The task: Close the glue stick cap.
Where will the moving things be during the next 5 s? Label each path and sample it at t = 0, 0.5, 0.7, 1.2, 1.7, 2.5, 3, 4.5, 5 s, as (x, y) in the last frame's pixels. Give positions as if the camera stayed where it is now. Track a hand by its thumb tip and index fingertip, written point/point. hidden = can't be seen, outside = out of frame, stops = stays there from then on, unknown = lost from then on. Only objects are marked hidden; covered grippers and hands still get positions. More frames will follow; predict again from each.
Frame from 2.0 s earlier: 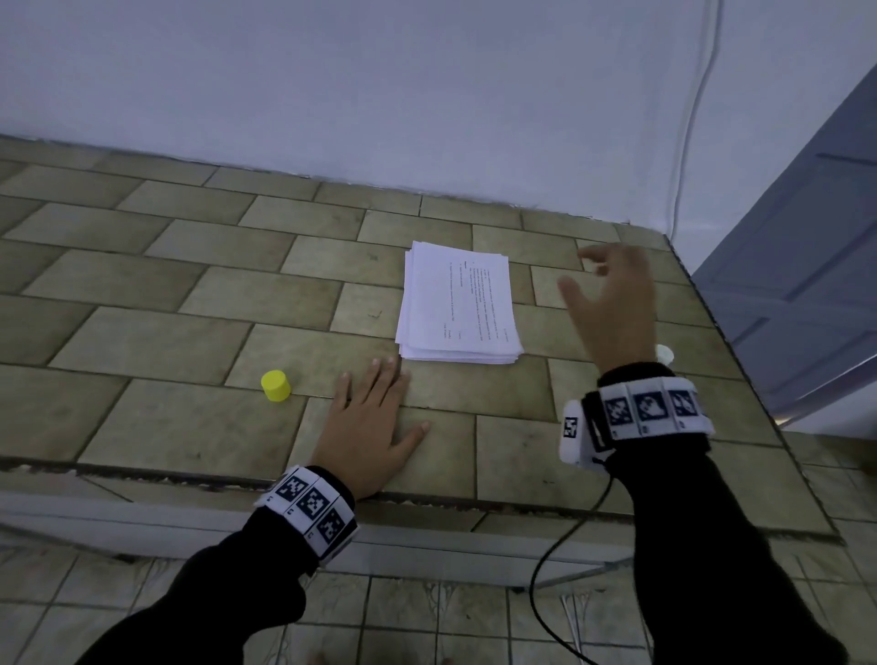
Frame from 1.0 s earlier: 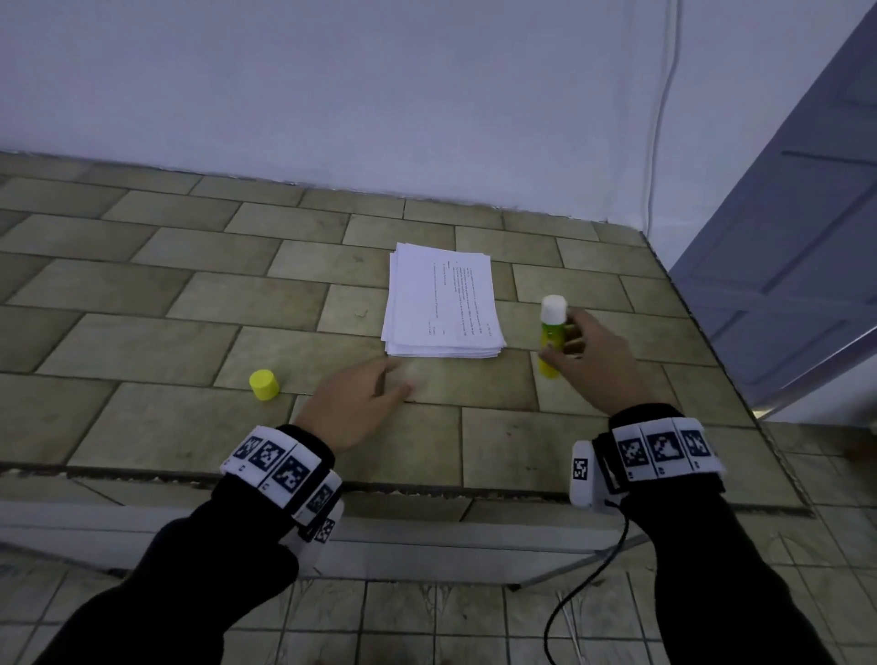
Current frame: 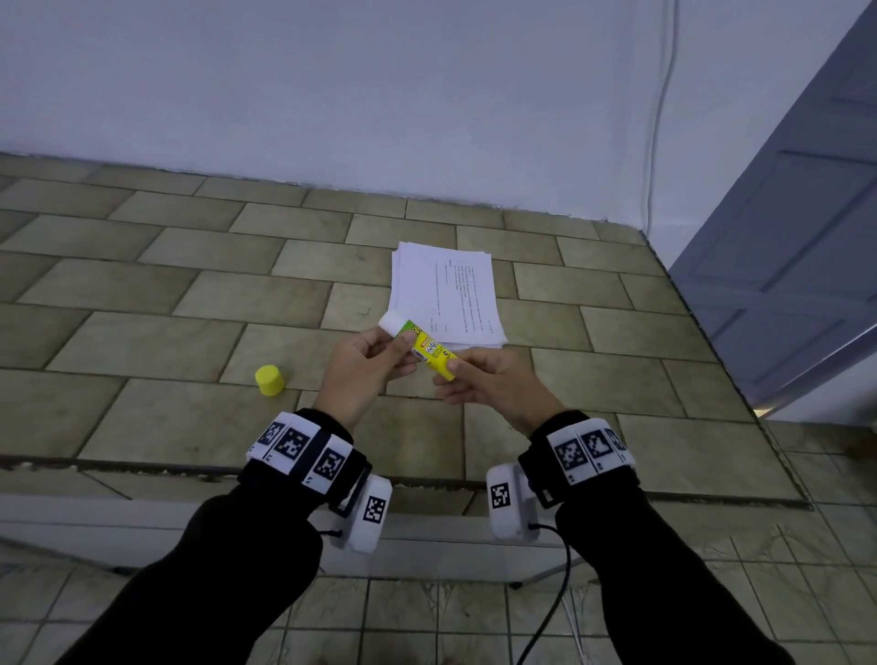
right hand: (445, 366)/(439, 365) (448, 355)/(443, 367) (446, 359)/(450, 357) (451, 345)/(444, 353) (443, 367)/(461, 344) (450, 346)/(448, 356) (445, 370)/(459, 344) (443, 364)/(455, 338) (446, 366)/(460, 345)

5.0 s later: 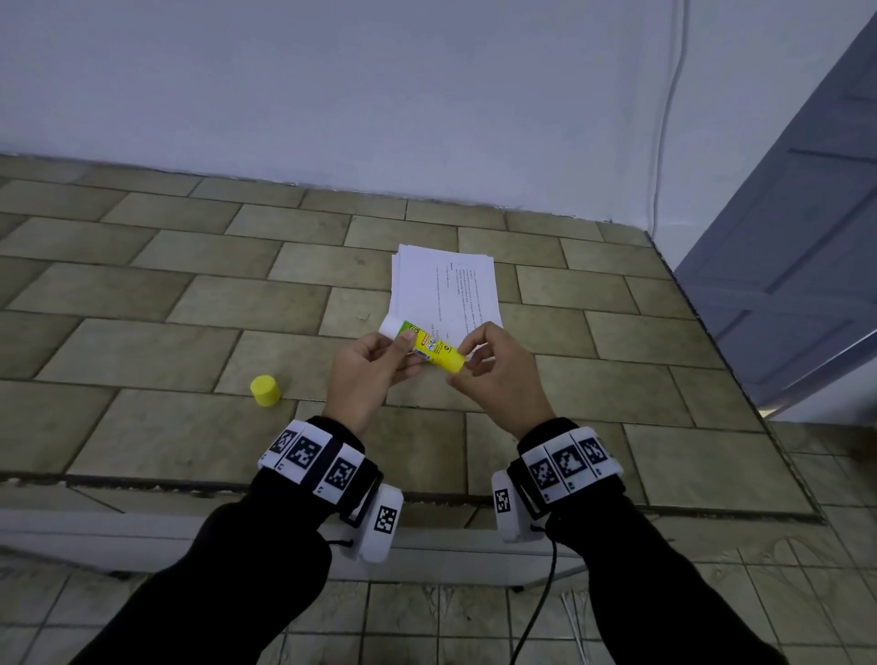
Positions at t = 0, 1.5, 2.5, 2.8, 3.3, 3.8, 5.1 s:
yellow glue stick: (423, 343) (429, 344) (424, 341) (430, 342) (424, 341) (456, 338) (451, 362)
yellow glue stick cap: (265, 391) (265, 391) (265, 391) (265, 391) (265, 391) (265, 391) (411, 347)
left hand: (408, 331)/(411, 345) (411, 331)/(415, 345) (407, 330)/(413, 341) (412, 332)/(415, 343) (409, 331)/(414, 338) (399, 349)/(376, 316) (415, 329)/(407, 318)
right hand: (448, 376)/(462, 355) (448, 378)/(462, 350) (450, 367)/(459, 356) (445, 372)/(461, 351) (460, 348)/(453, 354) (449, 351)/(456, 336) (446, 374)/(450, 357)

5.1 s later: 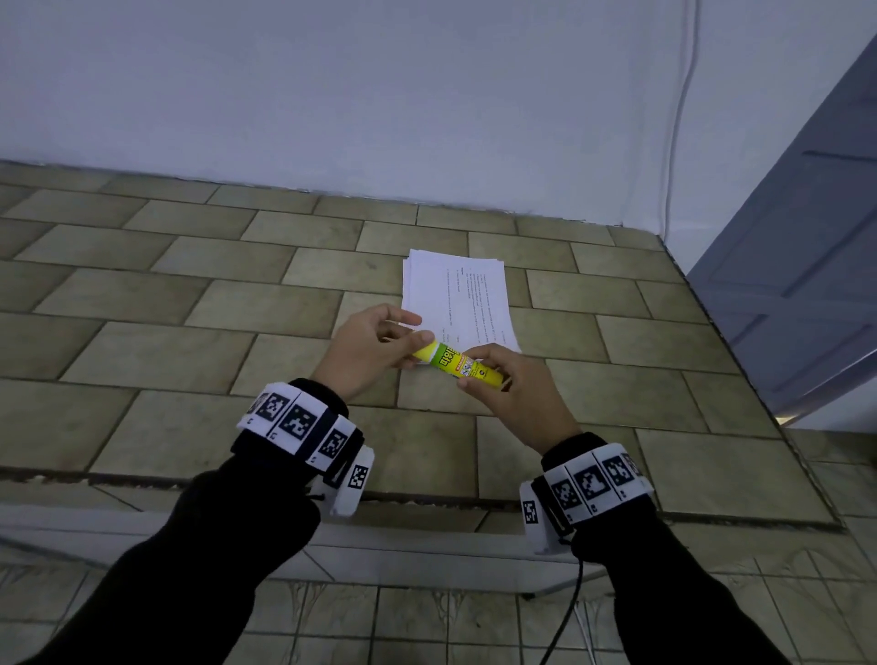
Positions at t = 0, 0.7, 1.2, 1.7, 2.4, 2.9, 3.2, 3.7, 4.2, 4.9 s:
left hand: (427, 332)/(418, 321) (424, 348)/(421, 329) (434, 343)/(423, 343) (433, 339)/(428, 355) (429, 367)/(432, 345) (427, 340)/(429, 343) (430, 348)/(433, 315) (432, 371)/(440, 339) (426, 358)/(432, 338) (436, 363)/(441, 328)
right hand: (457, 377)/(461, 360) (466, 366)/(464, 361) (469, 369)/(467, 359) (473, 371)/(469, 361) (476, 371)/(465, 363) (477, 367)/(468, 363) (479, 366)/(470, 365) (478, 370)/(467, 361) (479, 367)/(472, 369) (483, 363)/(473, 366)

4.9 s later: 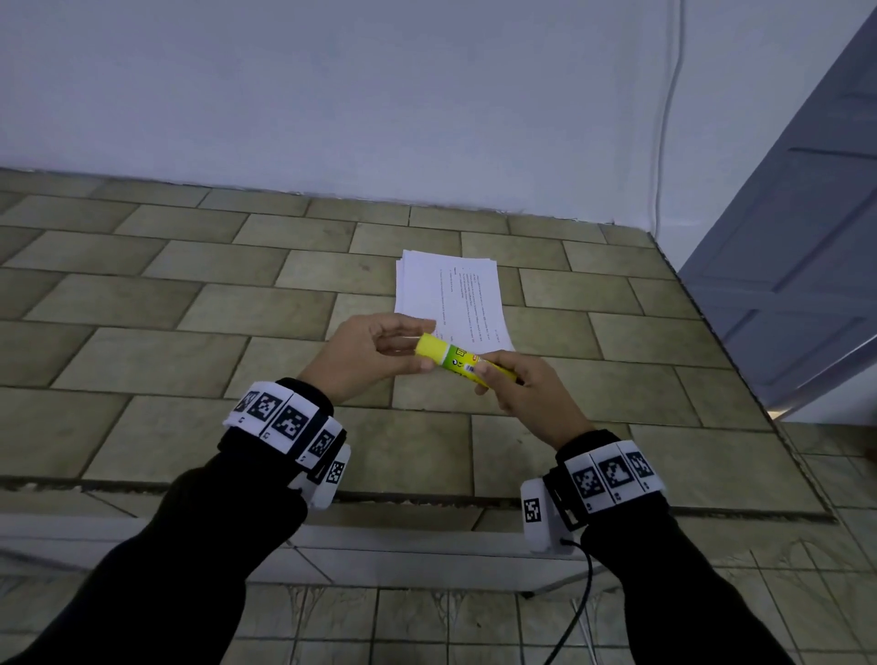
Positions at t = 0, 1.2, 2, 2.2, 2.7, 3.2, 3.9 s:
yellow glue stick: (470, 365) (470, 370) (470, 382) (470, 381) (538, 357) (550, 388) (549, 392)
yellow glue stick cap: (432, 348) (434, 361) (435, 368) (434, 365) (544, 323) (563, 363) (559, 372)
left hand: (429, 362)/(433, 327) (432, 361)/(439, 351) (439, 371)/(444, 358) (440, 371)/(442, 353) (414, 349)/(407, 321) (399, 404)/(375, 375) (394, 410)/(375, 391)
right hand: (476, 361)/(466, 364) (480, 363)/(472, 379) (479, 375)/(468, 390) (471, 389)/(463, 379) (528, 368)/(538, 359) (538, 397)/(549, 388) (530, 414)/(545, 396)

